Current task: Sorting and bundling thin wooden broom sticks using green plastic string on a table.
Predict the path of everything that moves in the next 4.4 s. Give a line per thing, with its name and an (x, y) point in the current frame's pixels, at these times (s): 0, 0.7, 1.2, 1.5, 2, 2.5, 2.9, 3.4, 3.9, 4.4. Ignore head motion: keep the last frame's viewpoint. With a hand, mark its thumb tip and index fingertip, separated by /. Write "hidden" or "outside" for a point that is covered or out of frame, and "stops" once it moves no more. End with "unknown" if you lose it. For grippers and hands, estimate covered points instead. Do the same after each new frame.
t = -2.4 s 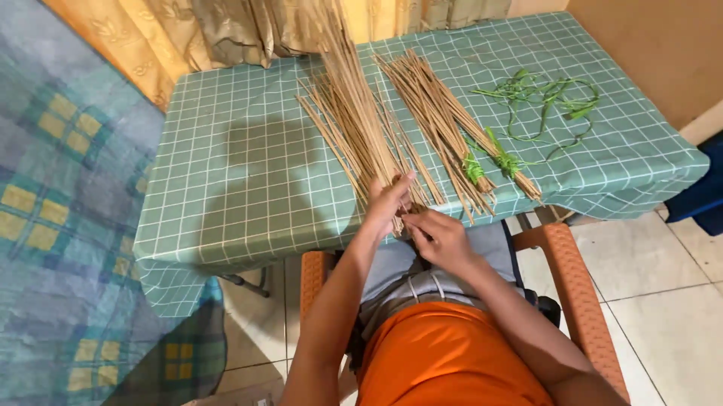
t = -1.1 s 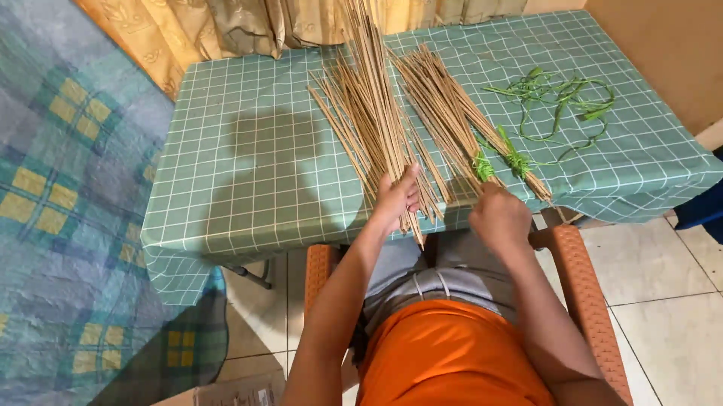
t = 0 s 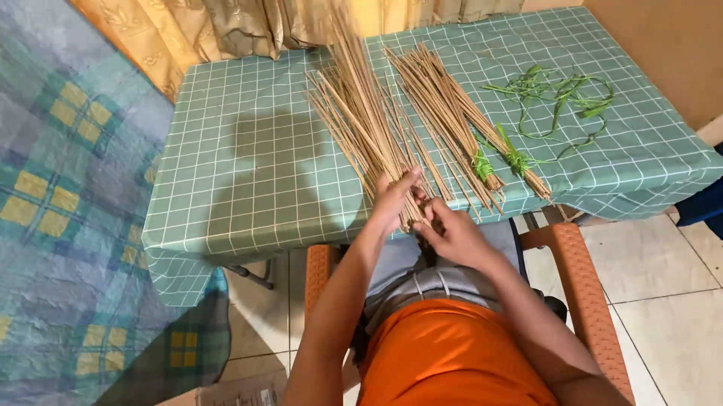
left hand: (420, 169)/(396, 176) (409, 161)/(399, 170) (411, 165)/(393, 174) (412, 167)/(390, 175) (413, 168)/(397, 175) (413, 169)/(395, 175) (413, 163)/(400, 174) (436, 173)/(407, 173) (419, 168)/(404, 175) (409, 163)/(393, 173)
right hand: (418, 228)/(430, 221) (406, 240)/(418, 219) (438, 223)/(445, 191) (445, 214)/(442, 207) (442, 211)/(440, 200) (471, 201)/(471, 199) (451, 199)/(444, 193) (411, 227)/(416, 220) (417, 247)/(419, 228) (411, 237)/(416, 214)

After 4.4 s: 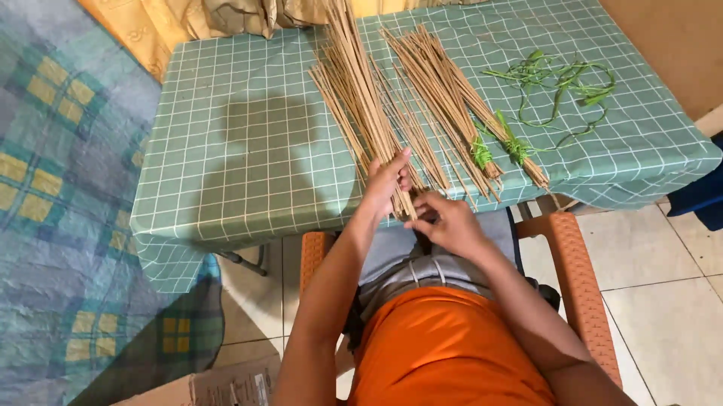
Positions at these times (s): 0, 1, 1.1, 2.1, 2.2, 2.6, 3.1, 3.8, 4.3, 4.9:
bundle of thin wooden sticks: (368, 104) (361, 90) (367, 92) (294, 158) (298, 156) (304, 156) (287, 156) (293, 163) (307, 164) (295, 163)
green plastic string: (533, 71) (533, 71) (533, 71) (533, 71) (533, 71) (533, 71) (535, 61) (466, 100) (452, 105) (441, 118)
left hand: (409, 149)/(392, 159) (400, 138)/(398, 174) (411, 143)/(409, 163) (400, 155)/(412, 155) (400, 156)/(411, 157) (408, 162)/(420, 165) (410, 156)/(424, 161) (373, 146)/(390, 147) (381, 148)/(399, 149) (370, 146)/(386, 145)
right hand: (408, 225)/(414, 202) (418, 203)/(428, 174) (405, 219)/(422, 167) (551, 118)/(547, 106) (599, 97)/(596, 91) (596, 109)/(600, 105) (592, 14)/(587, 10) (494, 93)/(502, 85) (439, 128)/(439, 120) (399, 168)/(399, 153)

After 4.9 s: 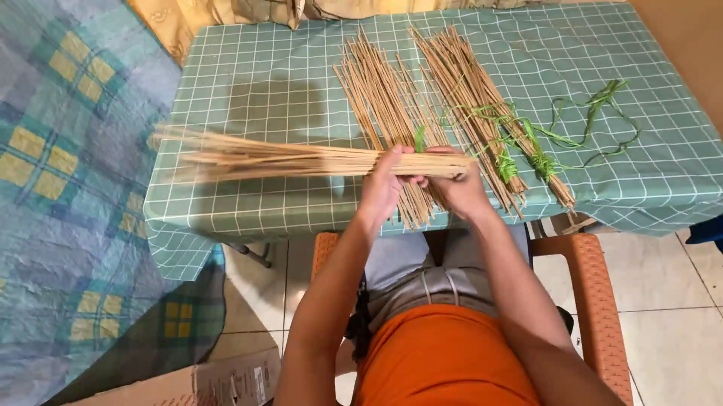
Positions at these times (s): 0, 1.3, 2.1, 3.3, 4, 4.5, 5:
bundle of thin wooden sticks: (316, 161) (315, 164) (337, 162) (305, 164) (306, 181) (326, 153) (303, 164)
green plastic string: (469, 126) (428, 163) (435, 175) (445, 182) (435, 168) (454, 193) (437, 179)
left hand: (395, 149)/(410, 150) (403, 146)/(417, 151) (406, 152)/(422, 158) (429, 166)/(433, 164) (407, 171)/(412, 168) (439, 181)/(442, 178) (420, 158)/(423, 158)
right hand: (422, 175)/(424, 160) (452, 180)/(436, 181) (444, 190)/(425, 177) (467, 173)/(461, 173) (451, 188)/(435, 190) (462, 174)/(458, 172) (454, 192)/(437, 192)

